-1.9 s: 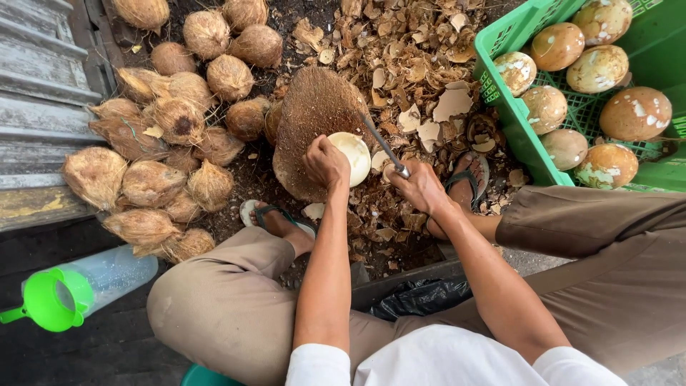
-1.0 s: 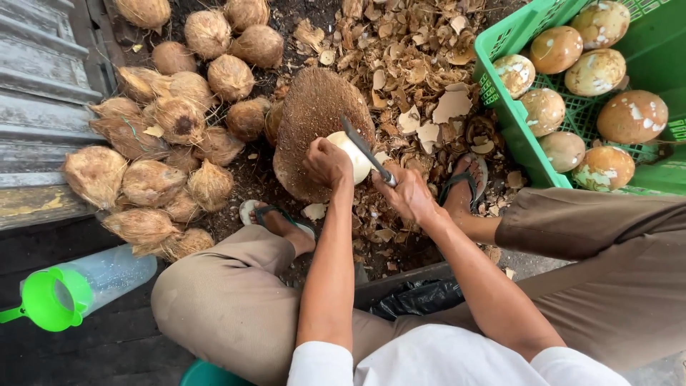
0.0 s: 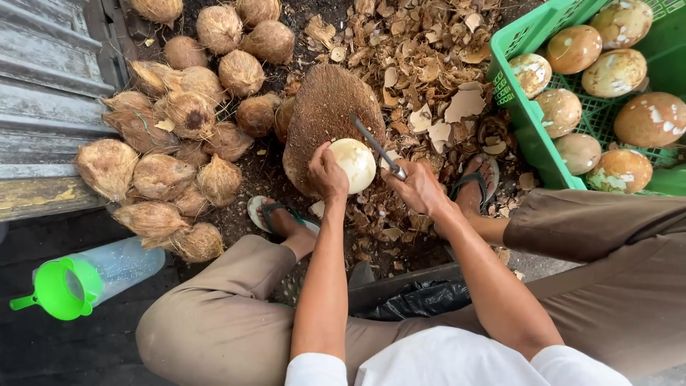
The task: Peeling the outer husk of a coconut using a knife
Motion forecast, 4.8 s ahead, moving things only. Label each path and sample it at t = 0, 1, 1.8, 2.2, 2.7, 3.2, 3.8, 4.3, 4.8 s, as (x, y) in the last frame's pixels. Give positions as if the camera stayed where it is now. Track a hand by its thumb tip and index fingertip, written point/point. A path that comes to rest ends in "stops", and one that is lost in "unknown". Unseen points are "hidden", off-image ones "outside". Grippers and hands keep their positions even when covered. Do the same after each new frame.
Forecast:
pale white peeled coconut: (349, 165) (352, 166) (394, 153) (630, 94) hidden hidden hidden hidden hidden
cleaver knife with wooden handle: (398, 172) (405, 158) (396, 180) (396, 180) (396, 180) (396, 180) (396, 180) (406, 172) (412, 180)
left hand: (327, 153)/(332, 143) (353, 143)/(337, 143) (414, 137)/(379, 121) (398, 159)/(405, 129) (129, 276)/(120, 267) (177, 327)/(171, 320) (220, 265)/(225, 258) (210, 238)/(179, 260) (203, 234)/(179, 250)
right hand: (389, 176)/(397, 187) (387, 162)/(395, 167) (411, 136)/(404, 124) outside/(655, 87) (620, 136)/(601, 122) (396, 158)/(387, 158) (381, 184)/(388, 168) (393, 194)/(412, 171) (397, 199)/(412, 178)

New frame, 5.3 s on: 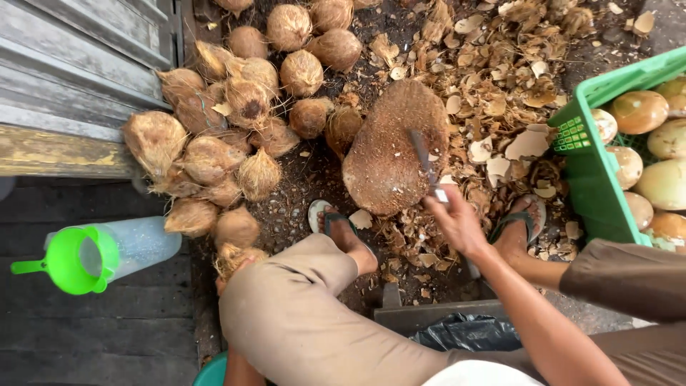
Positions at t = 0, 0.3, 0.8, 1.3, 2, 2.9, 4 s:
cleaver knife with wooden handle: (439, 194) (444, 182) (587, 183) (526, 182) (471, 206) (473, 207) (477, 205)
brown fibrous coconut: (240, 265) (192, 214) (299, 61) (400, 137) (357, 178) (359, 186) (361, 204)
left hand: (243, 252)/(221, 259) (202, 211)/(165, 219) (351, 65)/(259, 27) (432, 161)/(410, 104) (357, 165)/(352, 158) (359, 164)/(353, 170) (366, 195)/(361, 182)
right hand: (428, 198)/(428, 193) (434, 189)/(439, 186) (571, 178)/(569, 177) (509, 184)/(509, 183) (458, 200)/(456, 210) (450, 199)/(457, 223) (461, 198)/(464, 217)

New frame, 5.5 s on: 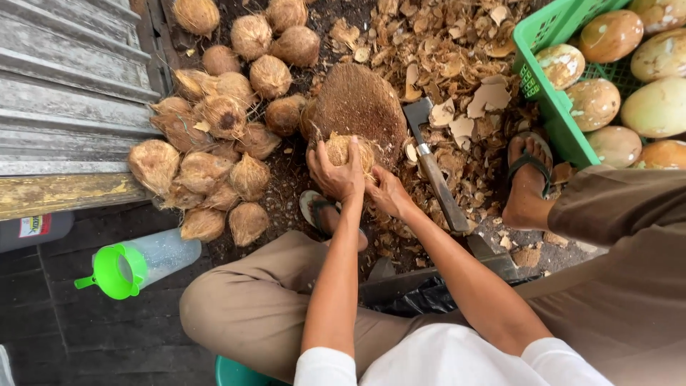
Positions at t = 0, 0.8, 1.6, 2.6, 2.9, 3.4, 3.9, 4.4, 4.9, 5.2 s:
cleaver knife with wooden handle: (426, 153) (426, 153) (426, 153) (438, 149) (400, 178) (416, 164) (424, 162) (435, 147) (412, 169) (412, 169)
left hand: (355, 139)/(323, 141) (353, 151)/(330, 134) (374, 168)/(327, 127) (333, 130)/(335, 134) (331, 132)/(336, 137) (335, 135)/(335, 137) (344, 133)/(336, 135) (335, 144)/(330, 143) (336, 151)/(329, 136) (344, 144)/(328, 136)
right hand: (359, 179)/(369, 184) (487, 131)/(483, 135) (455, 1)/outside (427, 147)/(423, 152) (387, 175)/(394, 185) (401, 152)/(404, 172) (407, 145)/(405, 168) (420, 135)/(423, 162) (373, 147)/(370, 125) (367, 164)/(367, 160)

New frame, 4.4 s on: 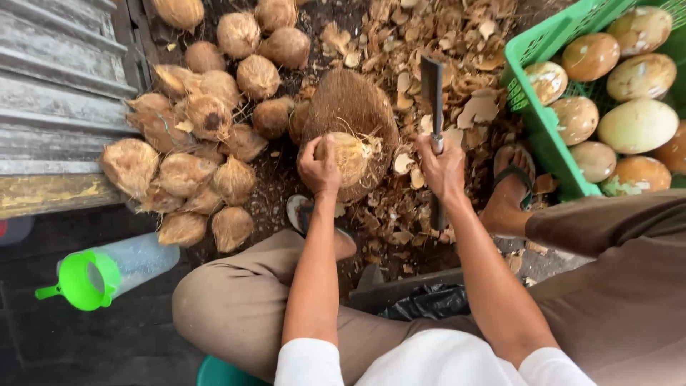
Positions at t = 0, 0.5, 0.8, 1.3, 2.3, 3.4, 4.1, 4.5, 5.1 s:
cleaver knife with wooden handle: (437, 143) (414, 164) (414, 164) (414, 164) (414, 168) (416, 165) (421, 155) (419, 159) (403, 171)
brown fibrous coconut: (342, 159) (342, 162) (337, 158) (331, 160) (349, 158) (351, 146) (353, 145) (353, 146) (348, 147)
left hand: (331, 139)/(325, 139) (332, 147)/(324, 132) (340, 140)/(323, 132) (330, 144)/(322, 137) (351, 136)/(335, 138) (333, 125)/(338, 134) (335, 126)/(341, 132) (336, 126)/(341, 131) (330, 126)/(336, 130)
right hand: (419, 133)/(420, 159) (372, 143)/(368, 122) (363, 161)/(362, 157) (425, 154)/(413, 145) (409, 186)/(418, 165) (401, 154)/(401, 163) (398, 145)/(403, 162) (397, 147)/(399, 163) (390, 167)/(396, 177)

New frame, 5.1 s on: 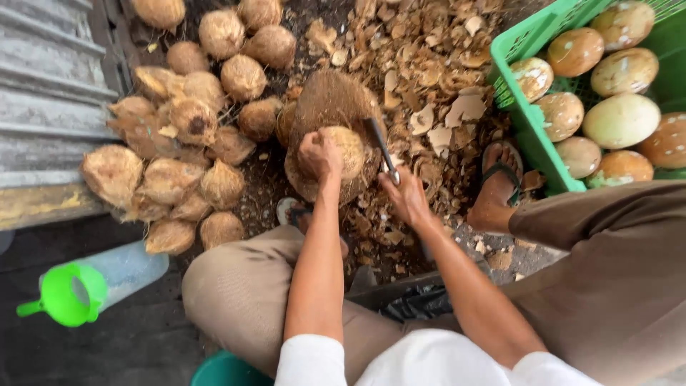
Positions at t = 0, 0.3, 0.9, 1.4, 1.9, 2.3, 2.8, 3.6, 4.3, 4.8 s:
cleaver knife with wooden handle: (393, 176) (404, 168) (404, 167) (407, 170) (382, 183) (391, 174) (390, 177) (444, 153) (390, 168) (380, 175)
brown fibrous coconut: (339, 152) (342, 156) (342, 158) (340, 157) (340, 161) (334, 162) (331, 163) (329, 166) (333, 156) (334, 158)
left hand: (321, 132)/(327, 136) (327, 134)/(331, 139) (325, 135)/(330, 141) (325, 135)/(330, 140) (328, 137)/(326, 142) (327, 136)/(315, 144) (316, 147)/(316, 148) (319, 146)/(315, 147) (318, 131)/(321, 143) (319, 133)/(323, 141)
right hand: (381, 172)/(387, 181) (384, 161)/(387, 179) (386, 154)/(386, 173) (388, 157)/(388, 178) (369, 181)/(377, 199) (371, 168)/(386, 187) (370, 173)/(380, 191) (431, 144)/(428, 160) (369, 161)/(371, 180) (362, 172)/(369, 190)

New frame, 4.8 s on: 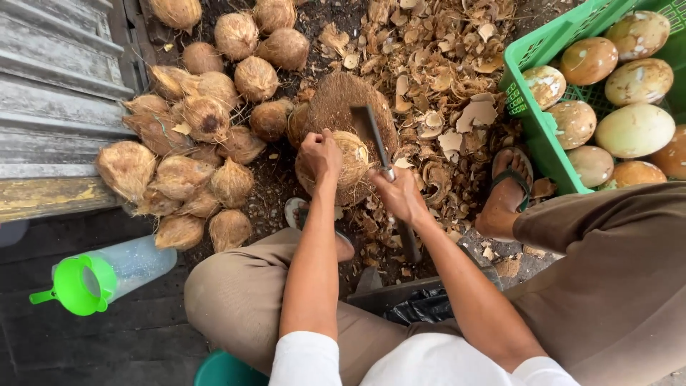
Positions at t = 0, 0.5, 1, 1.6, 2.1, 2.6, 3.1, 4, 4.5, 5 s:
cleaver knife with wooden handle: (389, 174) (400, 166) (394, 178) (398, 175) (402, 168) (414, 163) (407, 172) (401, 179) (406, 177) (396, 182)
brown fibrous coconut: (343, 158) (343, 159) (346, 159) (346, 164) (345, 164) (351, 161) (355, 161) (357, 161) (352, 169) (351, 166)
left hand: (329, 132)/(332, 140) (328, 134)/(333, 142) (328, 136)/(333, 142) (329, 136)/(333, 145) (347, 146)/(329, 140) (335, 141)/(339, 143) (336, 140)/(343, 144) (337, 143)/(342, 147) (356, 150)/(336, 147) (335, 147)/(340, 148)
right hand: (371, 171)/(378, 189) (377, 157)/(380, 183) (372, 169)/(378, 190) (378, 169)/(385, 187) (383, 163)/(393, 182) (391, 153)/(398, 179) (387, 166)/(392, 185) (388, 178)/(397, 191) (395, 181)/(399, 186) (381, 180)/(382, 199)

